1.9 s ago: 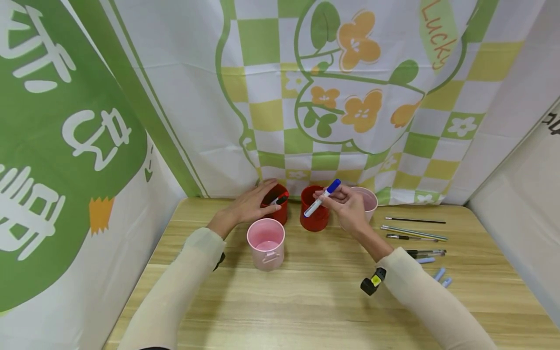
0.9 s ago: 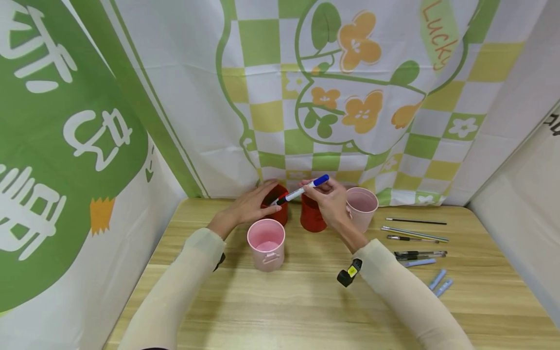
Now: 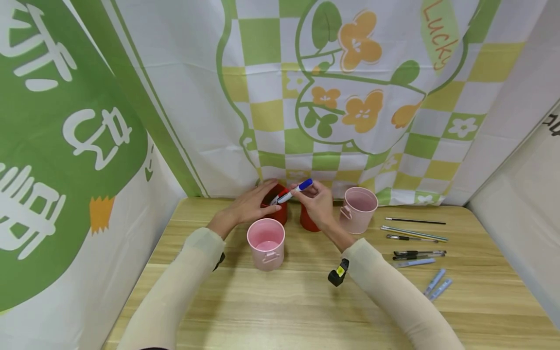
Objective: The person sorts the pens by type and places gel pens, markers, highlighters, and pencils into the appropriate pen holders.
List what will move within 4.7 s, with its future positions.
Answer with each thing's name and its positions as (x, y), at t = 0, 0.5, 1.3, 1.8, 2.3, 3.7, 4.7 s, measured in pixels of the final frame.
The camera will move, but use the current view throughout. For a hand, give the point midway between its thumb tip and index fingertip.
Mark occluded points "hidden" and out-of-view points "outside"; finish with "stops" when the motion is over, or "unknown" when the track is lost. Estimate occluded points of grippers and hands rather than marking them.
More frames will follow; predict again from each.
white marker with blue cap: (295, 193) (291, 193) (277, 201) stops
right hand: (286, 189) (282, 191) (291, 190) (301, 191) (312, 193) (349, 202) (369, 211)

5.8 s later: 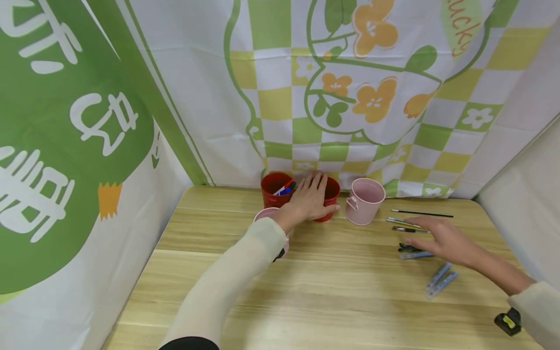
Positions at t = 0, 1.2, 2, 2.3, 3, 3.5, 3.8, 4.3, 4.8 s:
light blue highlighter pen: (417, 255) (419, 254) (418, 255) (418, 256) (420, 258) (418, 256) (416, 249) (418, 240) (417, 240)
right hand: (393, 228) (403, 254) (401, 256) (400, 256) (398, 257) (396, 256) (396, 249) (399, 238) (403, 228)

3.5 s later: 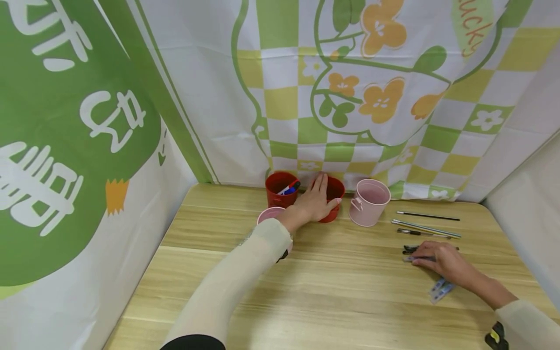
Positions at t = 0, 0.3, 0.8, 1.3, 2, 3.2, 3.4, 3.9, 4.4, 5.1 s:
light blue highlighter pen: (423, 259) (421, 251) (424, 242) (423, 242) (415, 218) (395, 189) (389, 187) (375, 178) (363, 178) (354, 180)
right hand: (401, 258) (401, 251) (404, 240) (408, 230) (409, 208) (391, 181) (386, 178) (369, 171) (358, 172) (348, 174)

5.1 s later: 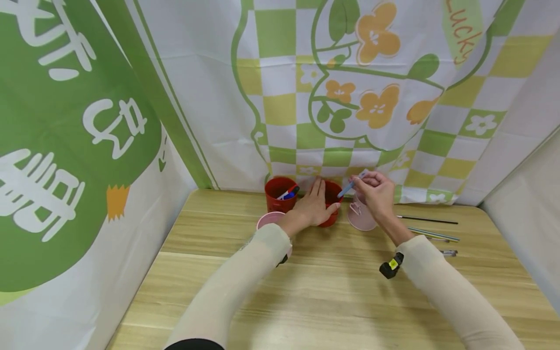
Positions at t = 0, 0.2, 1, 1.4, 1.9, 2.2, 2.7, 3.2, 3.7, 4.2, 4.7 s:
light blue highlighter pen: (353, 184) (350, 185) (346, 189) (332, 200) stops
right hand: (347, 178) (343, 179) (339, 181) (341, 180) (349, 183) (354, 188) (362, 196) (374, 210) (386, 225) (400, 245) (419, 266)

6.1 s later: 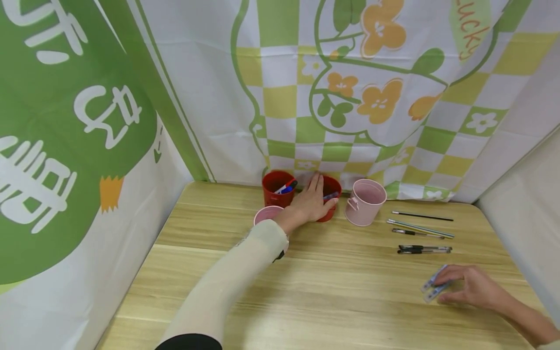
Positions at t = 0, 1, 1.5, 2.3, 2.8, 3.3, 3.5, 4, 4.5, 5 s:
light blue highlighter pen: (440, 289) (441, 288) (437, 286) (442, 266) (437, 251) (426, 237) (421, 231) (403, 217) (390, 206) (380, 189)
light blue highlighter pen: (435, 278) (422, 266) stops
right hand: (424, 290) (418, 289) (417, 285) (420, 255) (420, 239) (415, 227) (411, 222) (395, 207) (383, 197) (374, 183)

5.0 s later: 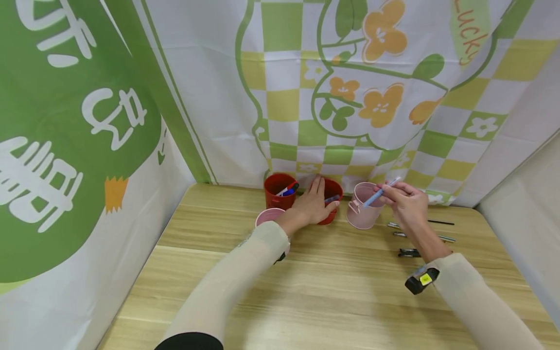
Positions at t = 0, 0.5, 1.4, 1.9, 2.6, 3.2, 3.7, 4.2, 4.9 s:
light blue highlighter pen: (382, 192) (367, 183) (347, 186) (344, 188) (332, 197) stops
right hand: (375, 186) (361, 177) (339, 180) (336, 182) (340, 178) (346, 182) (357, 190) (366, 204) (381, 224)

